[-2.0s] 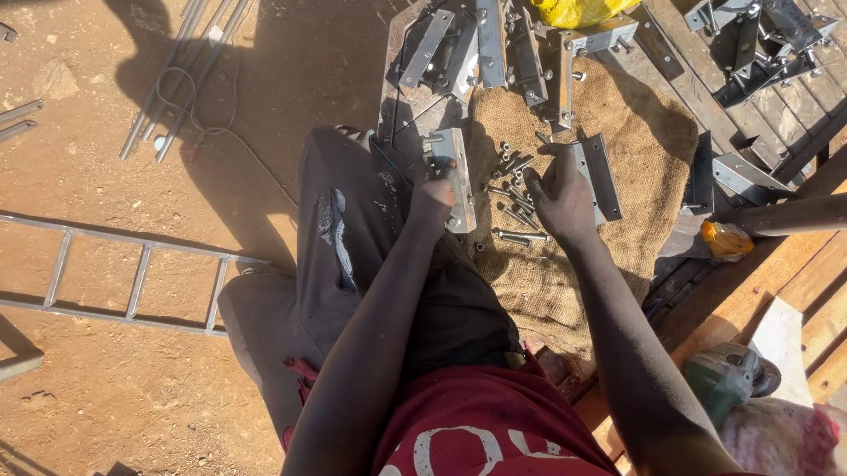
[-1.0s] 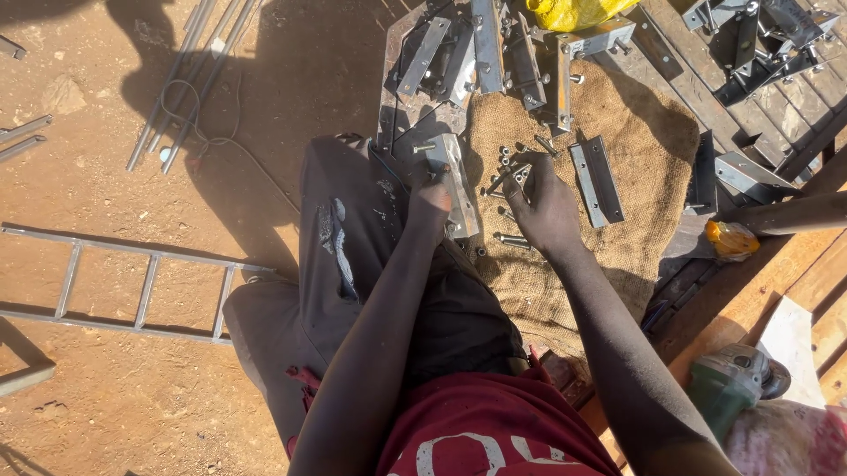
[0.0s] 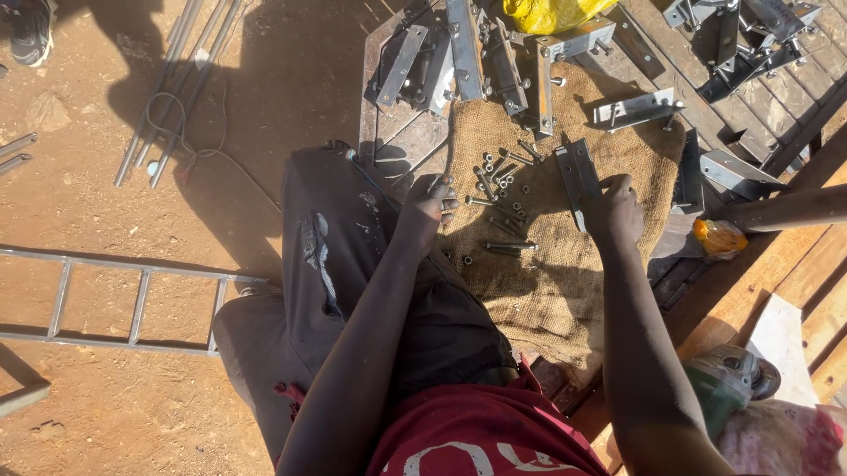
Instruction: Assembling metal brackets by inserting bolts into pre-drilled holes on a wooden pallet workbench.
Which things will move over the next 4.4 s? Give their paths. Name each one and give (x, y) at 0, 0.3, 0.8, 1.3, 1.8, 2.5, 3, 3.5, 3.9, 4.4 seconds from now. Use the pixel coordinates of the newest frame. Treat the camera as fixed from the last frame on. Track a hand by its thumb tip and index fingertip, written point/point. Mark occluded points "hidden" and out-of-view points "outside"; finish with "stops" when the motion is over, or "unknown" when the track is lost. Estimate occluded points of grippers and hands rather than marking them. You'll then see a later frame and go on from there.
drilled steel angle bracket: (577, 182) (579, 183) (546, 193) (506, 196) (434, 189) (445, 199) (452, 209) (457, 215) (445, 198) (442, 185)
long steel bolt: hidden hidden hidden hidden hidden (466, 162) (479, 168) (476, 171) (409, 175) (411, 172)
left hand: (450, 177)/(450, 179) (453, 177)/(452, 181) (454, 179)/(451, 180) (484, 197)/(475, 193) (436, 170)/(431, 166) (447, 179)/(449, 179) (461, 192)/(456, 185) (463, 198)/(459, 189) (443, 176)/(437, 173) (439, 175)/(444, 175)
right hand: (581, 199)/(605, 192) (597, 206)/(605, 205) (533, 216)/(570, 208) (504, 213)/(530, 206) (469, 202)/(497, 188) (461, 173)/(472, 178) (464, 174)/(469, 169) (474, 182)/(483, 155) (459, 222)/(454, 218) (449, 241)/(449, 238)

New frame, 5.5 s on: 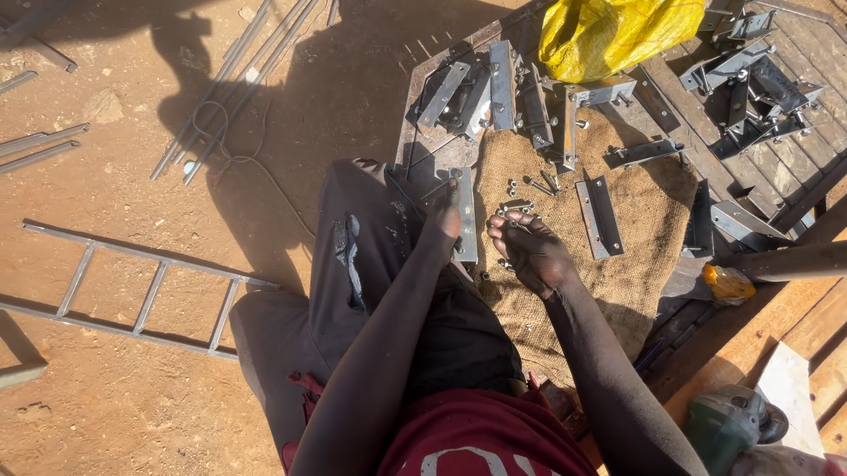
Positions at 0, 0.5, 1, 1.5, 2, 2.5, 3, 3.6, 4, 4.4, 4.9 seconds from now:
drilled steel angle bracket: (463, 216) (472, 223) (478, 211) (501, 184) (500, 187) (492, 194) (486, 212) (445, 194) (331, 179) (222, 57) outside
long steel bolt: (435, 189) (440, 184) (446, 177) (468, 150) (455, 154) (450, 160) hidden hidden hidden hidden hidden
small steel nut: hidden (502, 204) (494, 178) (507, 168) (508, 170) (511, 162) hidden hidden hidden hidden hidden
left hand: (457, 173)/(454, 185) (449, 164)/(454, 180) (469, 154)/(482, 170) (496, 141)/(502, 156) (486, 144)/(487, 155) (487, 150)/(488, 169) (475, 159)/(492, 184) (441, 138)/(454, 155) (331, 118)/(347, 140) outside/(261, 43) outside
right hand: (506, 230)/(507, 216) (514, 194)/(509, 200) (495, 181)/(493, 174) (508, 170)/(506, 164) (509, 170)/(508, 164) (509, 160)/(502, 160) (504, 160)/(516, 188) (478, 145)/(467, 168) (368, 108)/(368, 138) (266, 21)/(263, 54) outside

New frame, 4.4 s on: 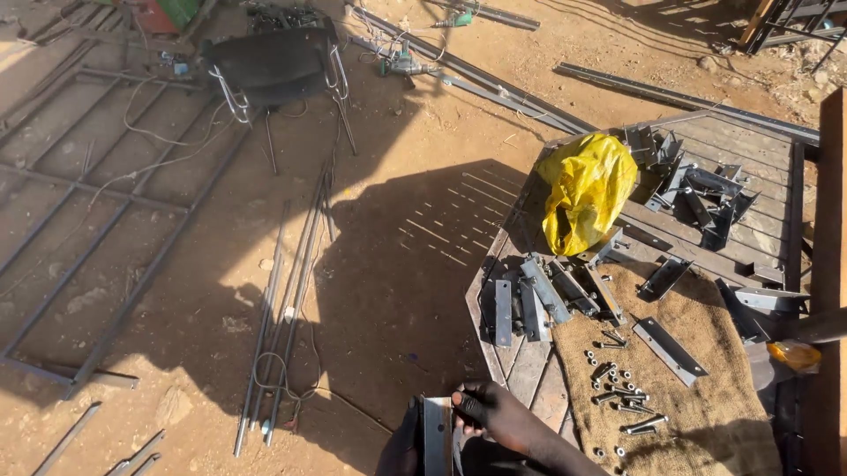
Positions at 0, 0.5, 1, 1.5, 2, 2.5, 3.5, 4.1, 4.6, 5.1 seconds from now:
drilled steel angle bracket: (438, 439) (457, 318) (518, 292) (508, 283) (616, 329) (618, 395) (621, 319) (651, 310) (637, 307) (616, 311)
left hand: (407, 389)/(448, 406) (443, 269)/(481, 288) (536, 248)/(544, 283) (545, 250)/(554, 283) (652, 291)/(661, 326) (635, 370)/(640, 397) (612, 331)/(627, 320) (654, 273)/(661, 313) (647, 263)/(651, 299) (615, 271)/(625, 307)
right hand: (451, 395)/(456, 416) (481, 291)/(472, 280) (579, 259)/(567, 264) (566, 270)/(569, 268) (678, 360)/(689, 353) (715, 447)/(710, 444) (627, 462)/(629, 455) (685, 369)/(694, 371) (648, 364)/(653, 361) (660, 361)/(663, 351)

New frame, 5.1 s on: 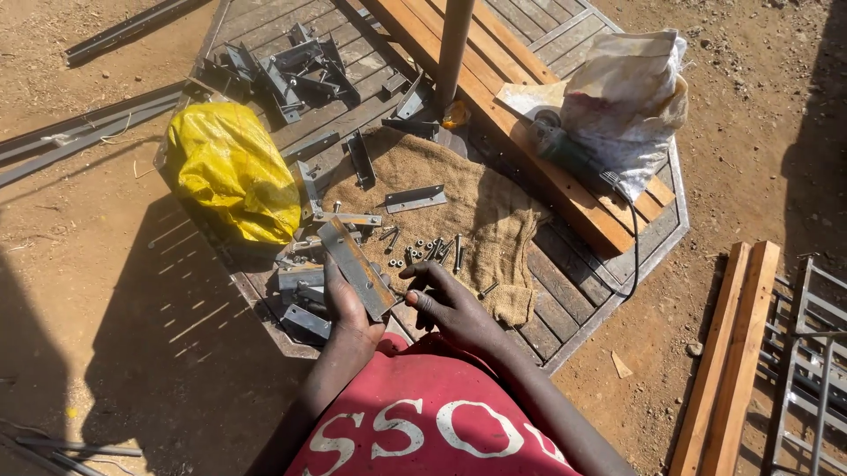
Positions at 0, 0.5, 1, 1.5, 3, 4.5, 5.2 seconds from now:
drilled steel angle bracket: (356, 270) (354, 265) (358, 266) (358, 274) (360, 265) (383, 259) (465, 160)
left hand: (318, 253)/(357, 257) (325, 244)/(360, 252) (333, 248)/(365, 274) (327, 267)/(357, 296) (339, 249)/(354, 264) (379, 256)/(381, 264) (419, 172)/(423, 176)
right hand: (407, 293)/(402, 275) (399, 287)/(403, 301) (422, 276)/(409, 283) (439, 283)/(427, 258) (449, 267)/(444, 266) (451, 253)/(465, 255) (451, 247)/(469, 252)

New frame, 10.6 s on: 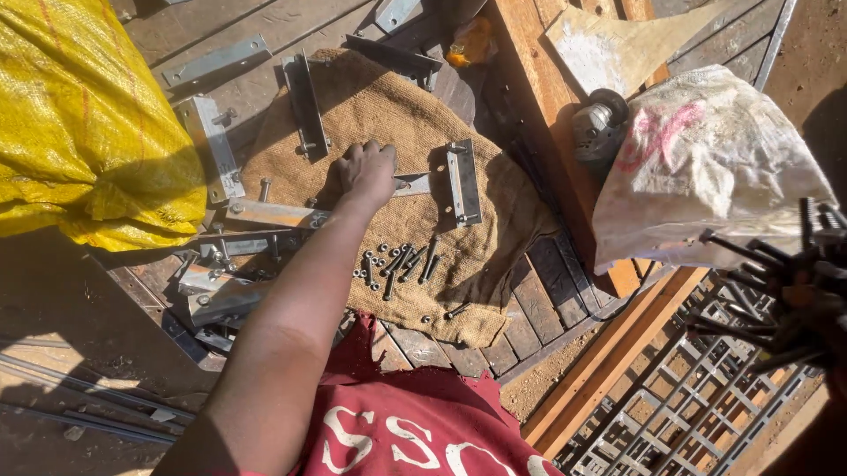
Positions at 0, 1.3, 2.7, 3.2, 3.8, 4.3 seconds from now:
drilled steel angle bracket: (404, 185) (362, 302) (365, 365) (366, 429) (358, 372) (361, 367)
handful of dark bolts: (781, 291) (478, 268) stops
left hand: (391, 173)/(391, 164) (348, 272)/(347, 271) (371, 358)/(361, 342) (369, 422)/(367, 415) (350, 361)/(344, 359) (353, 354)/(344, 356)
right hand: (813, 290)/(812, 249) (494, 269)/(500, 249) (410, 474)/(415, 455) outside (404, 450)/(410, 427) outside/(393, 462)

